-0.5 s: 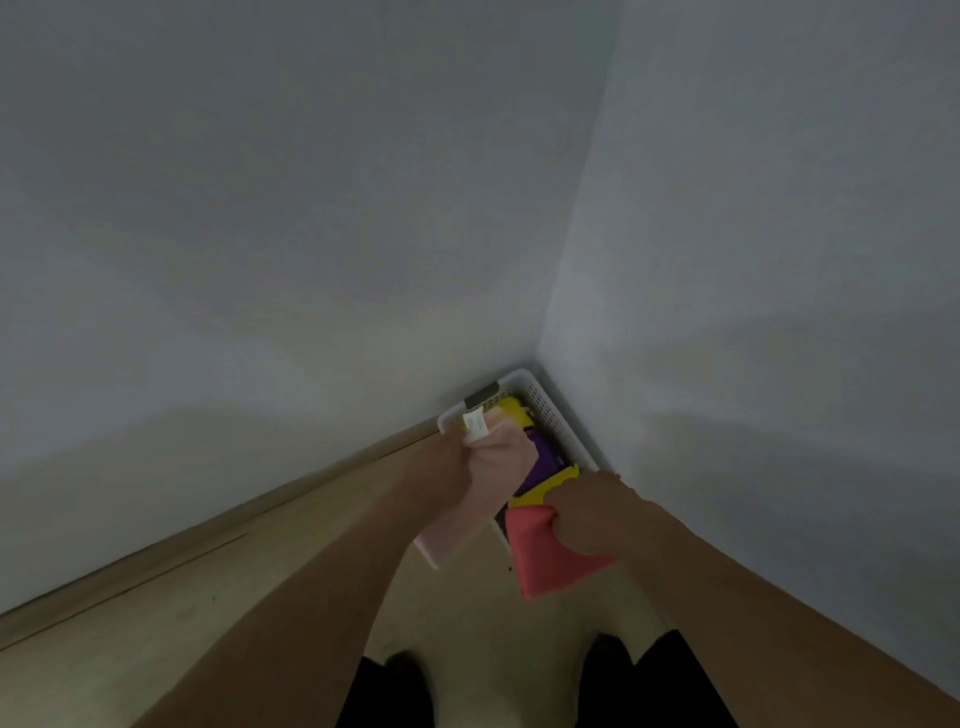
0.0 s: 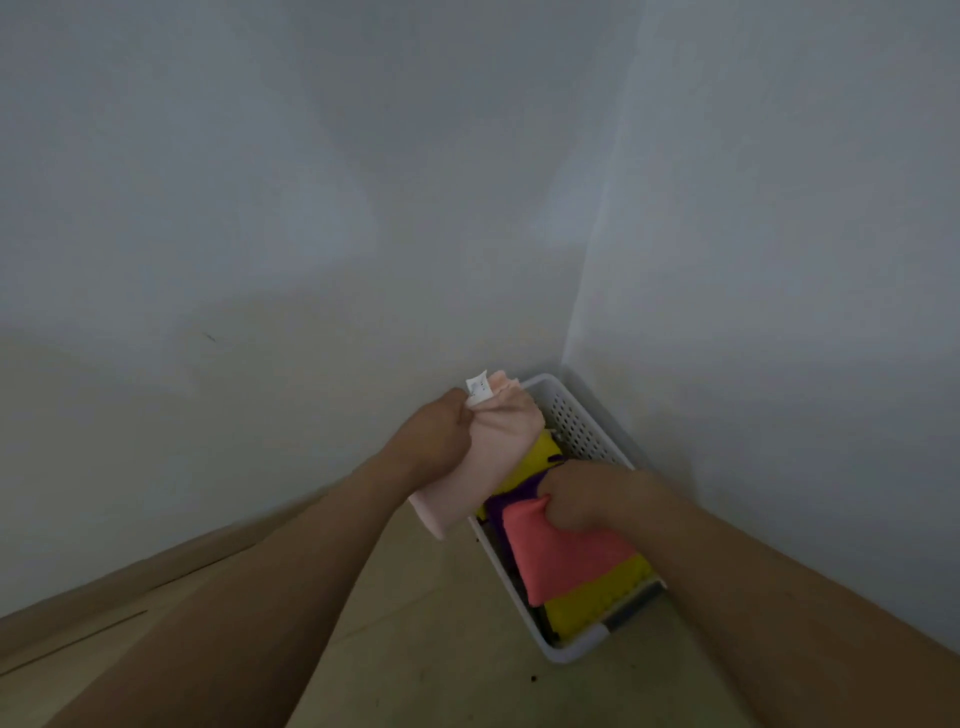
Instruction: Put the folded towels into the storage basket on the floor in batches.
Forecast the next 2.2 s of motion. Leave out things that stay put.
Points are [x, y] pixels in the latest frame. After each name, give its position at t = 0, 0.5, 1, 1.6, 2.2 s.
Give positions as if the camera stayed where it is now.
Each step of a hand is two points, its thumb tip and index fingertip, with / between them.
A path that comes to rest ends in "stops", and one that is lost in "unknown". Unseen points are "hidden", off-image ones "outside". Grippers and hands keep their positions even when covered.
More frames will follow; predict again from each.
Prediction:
pale pink folded towel: [483, 453] [497, 440] [528, 453] [525, 457] [504, 457]
coral red folded towel: [562, 552] [587, 550] [567, 551] [581, 556] [541, 532]
left hand: [463, 408]/[464, 418] [483, 401]/[484, 400] [513, 427]/[517, 404] [498, 436]/[504, 418] [438, 456]/[449, 430]
right hand: [553, 505]/[557, 520] [571, 505]/[575, 506] [551, 508]/[557, 511] [566, 513]/[570, 515] [523, 490]/[524, 486]

